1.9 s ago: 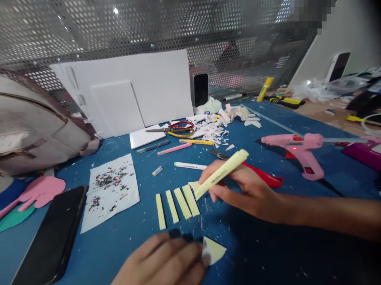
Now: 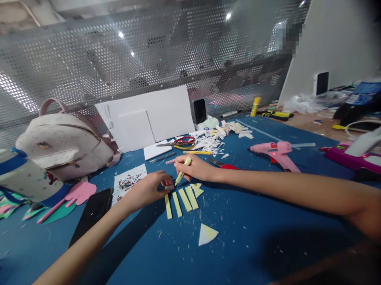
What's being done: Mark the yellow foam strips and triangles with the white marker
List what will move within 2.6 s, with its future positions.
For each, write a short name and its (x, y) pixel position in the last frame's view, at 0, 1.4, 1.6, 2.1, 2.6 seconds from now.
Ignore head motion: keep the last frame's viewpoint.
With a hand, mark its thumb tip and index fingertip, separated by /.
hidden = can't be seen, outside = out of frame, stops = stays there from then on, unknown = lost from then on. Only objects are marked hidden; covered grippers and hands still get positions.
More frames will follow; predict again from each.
pale yellow marker: (183, 171) (170, 170) (184, 172) (180, 174) (180, 174)
clear cap of yellow marker: (170, 188) (176, 182) (192, 177) stops
white marker with green end: (193, 168) (193, 168) (193, 168) (193, 165) (194, 159)
left hand: (174, 189)/(172, 186) (163, 183)/(161, 182) (163, 183)/(161, 182) (168, 188)/(171, 190) (208, 257)/(207, 225)
right hand: (171, 170)/(172, 171) (158, 172)/(161, 170) (166, 165)/(167, 160) (197, 171)/(195, 167) (193, 163)/(185, 161)

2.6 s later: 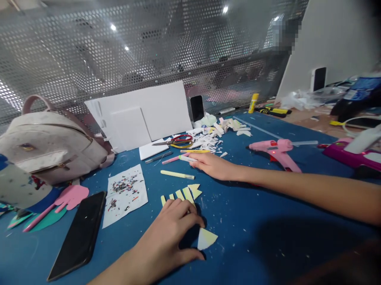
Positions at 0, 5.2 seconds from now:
white marker with green end: (192, 160) (216, 201)
right hand: (190, 163)/(182, 161) (200, 208)/(214, 211)

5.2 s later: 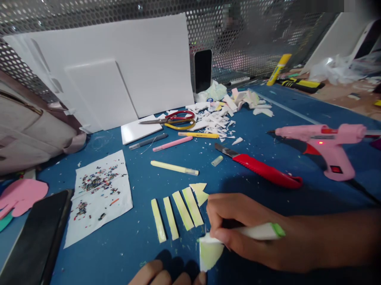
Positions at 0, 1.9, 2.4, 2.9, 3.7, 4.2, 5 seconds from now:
white marker with green end: (247, 233) (257, 240) (255, 246) (260, 252) (267, 246) (285, 239) (282, 238)
yellow foam strip: (183, 211) (183, 211) (183, 211) (169, 226) (172, 226) (172, 206) (170, 214)
right hand: (216, 242)/(239, 243) (235, 256)/(217, 250) (241, 273)/(216, 264) (242, 273)/(217, 269) (242, 260)/(218, 257) (250, 227)/(235, 243) (247, 224)/(234, 242)

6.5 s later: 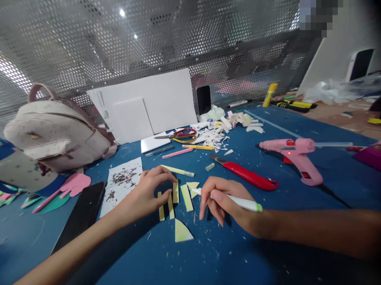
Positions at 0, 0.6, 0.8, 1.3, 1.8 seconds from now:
white marker with green end: (229, 199) (223, 206) (221, 216) (217, 230) (218, 245)
left hand: (169, 189)/(178, 184) (185, 248)/(179, 224) (196, 259)/(176, 230) (176, 246)/(177, 229) (181, 244)/(177, 230)
right hand: (208, 189)/(204, 204) (210, 199)/(199, 207) (205, 213)/(195, 216) (196, 227)/(203, 235) (205, 241)/(208, 246)

